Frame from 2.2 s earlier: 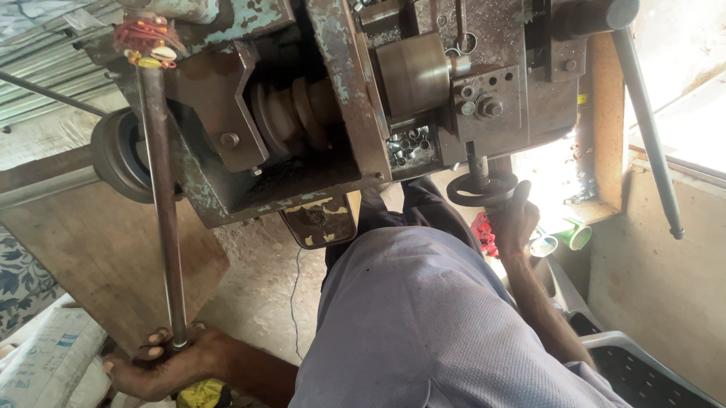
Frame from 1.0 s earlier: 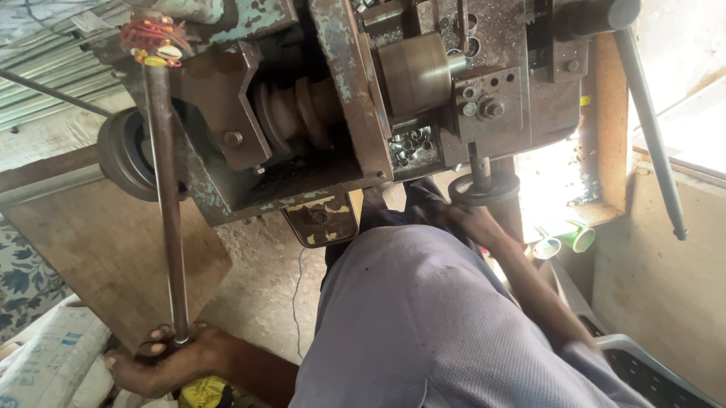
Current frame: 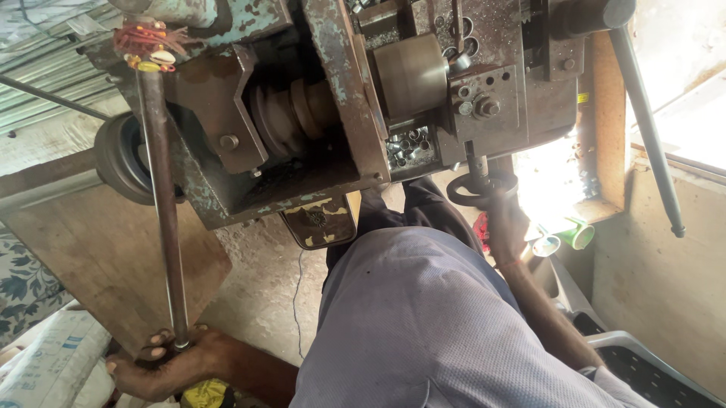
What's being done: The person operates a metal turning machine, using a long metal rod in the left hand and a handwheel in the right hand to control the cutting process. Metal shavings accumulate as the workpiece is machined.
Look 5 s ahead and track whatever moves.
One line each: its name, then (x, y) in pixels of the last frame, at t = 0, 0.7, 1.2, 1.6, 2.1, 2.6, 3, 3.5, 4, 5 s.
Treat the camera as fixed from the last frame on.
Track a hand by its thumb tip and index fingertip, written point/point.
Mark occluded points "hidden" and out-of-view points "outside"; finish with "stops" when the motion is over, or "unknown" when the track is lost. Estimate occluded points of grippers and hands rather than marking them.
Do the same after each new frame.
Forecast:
left hand: (108, 371)/(136, 358) (120, 365)/(145, 357) (103, 375)/(127, 362) (101, 374)/(132, 362) (108, 371)/(141, 362) (105, 371)/(132, 360) (103, 373)/(140, 362) (100, 373)/(125, 358) (108, 374)/(123, 358) (129, 370)/(132, 364)
right hand: (491, 189)/(479, 206) (459, 197)/(463, 191) (497, 184)/(489, 188) (496, 189)/(474, 198) (489, 198)/(476, 207) (464, 210)/(468, 187) (454, 195)/(459, 190) (453, 202)/(451, 202) (522, 182)/(488, 201) (485, 211)/(474, 182)

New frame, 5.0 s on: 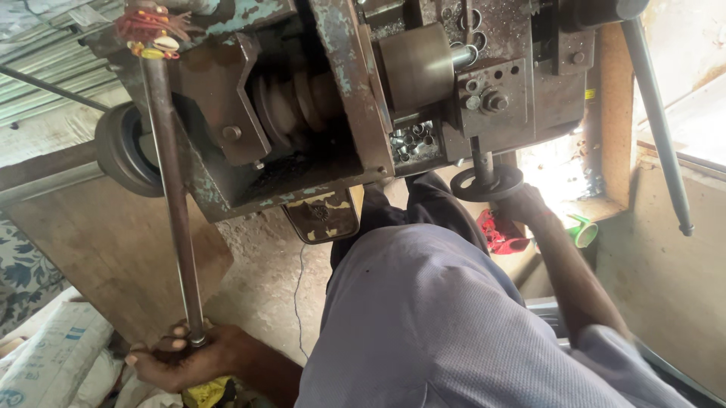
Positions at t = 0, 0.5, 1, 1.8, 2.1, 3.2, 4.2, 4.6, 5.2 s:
left hand: (131, 359)/(134, 354) (107, 365)/(135, 351) (108, 364)/(130, 344) (153, 336)/(133, 343) (161, 334)/(130, 365) (104, 365)/(134, 346) (130, 358)/(130, 349) (107, 365)/(139, 349) (103, 369)/(135, 348)
right hand: (489, 207)/(479, 178) (492, 183)/(492, 175) (529, 181)/(494, 193) (512, 198)/(497, 193) (484, 184)/(483, 179) (515, 183)/(493, 197) (489, 199)/(468, 186) (481, 202)/(481, 188) (515, 189)/(488, 195)

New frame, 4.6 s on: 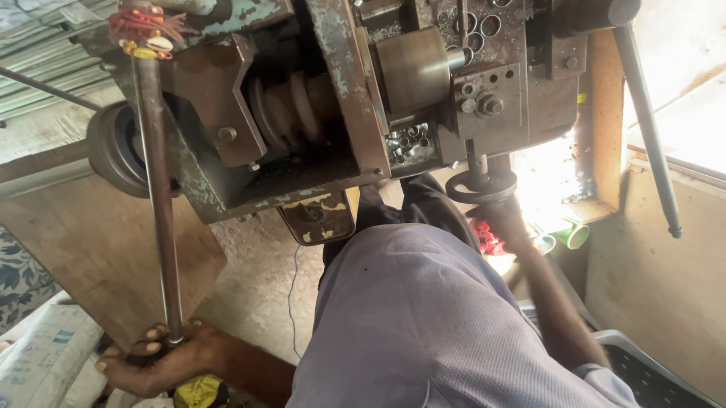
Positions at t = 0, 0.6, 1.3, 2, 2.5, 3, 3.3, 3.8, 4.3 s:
right hand: (477, 203)/(477, 190) (510, 191)/(484, 197) (453, 186)/(459, 186) (462, 188)/(468, 183) (451, 201)/(452, 192) (528, 184)/(492, 203) (448, 198)/(449, 200) (455, 201)/(455, 197) (484, 207)/(476, 204)

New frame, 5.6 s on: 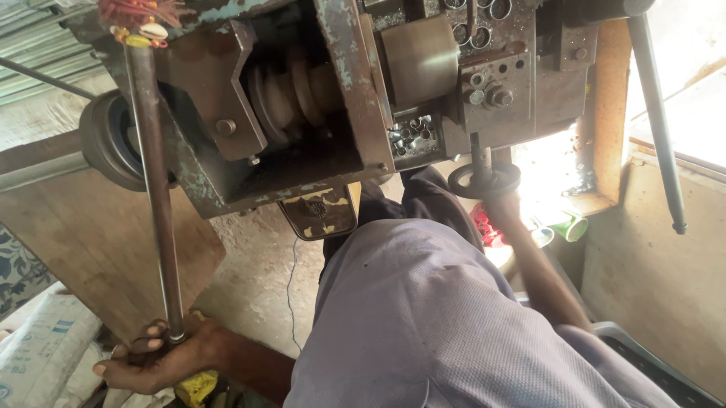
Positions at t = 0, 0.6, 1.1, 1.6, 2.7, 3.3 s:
left hand: (96, 368)/(130, 348) (101, 369)/(138, 350) (96, 368)/(136, 354) (124, 354)/(131, 340) (101, 367)/(142, 348) (93, 371)/(135, 350)
right hand: (476, 184)/(481, 185) (471, 178)/(474, 177) (456, 197)/(454, 191) (531, 179)/(494, 193) (474, 185)/(476, 182) (465, 199)/(459, 211)

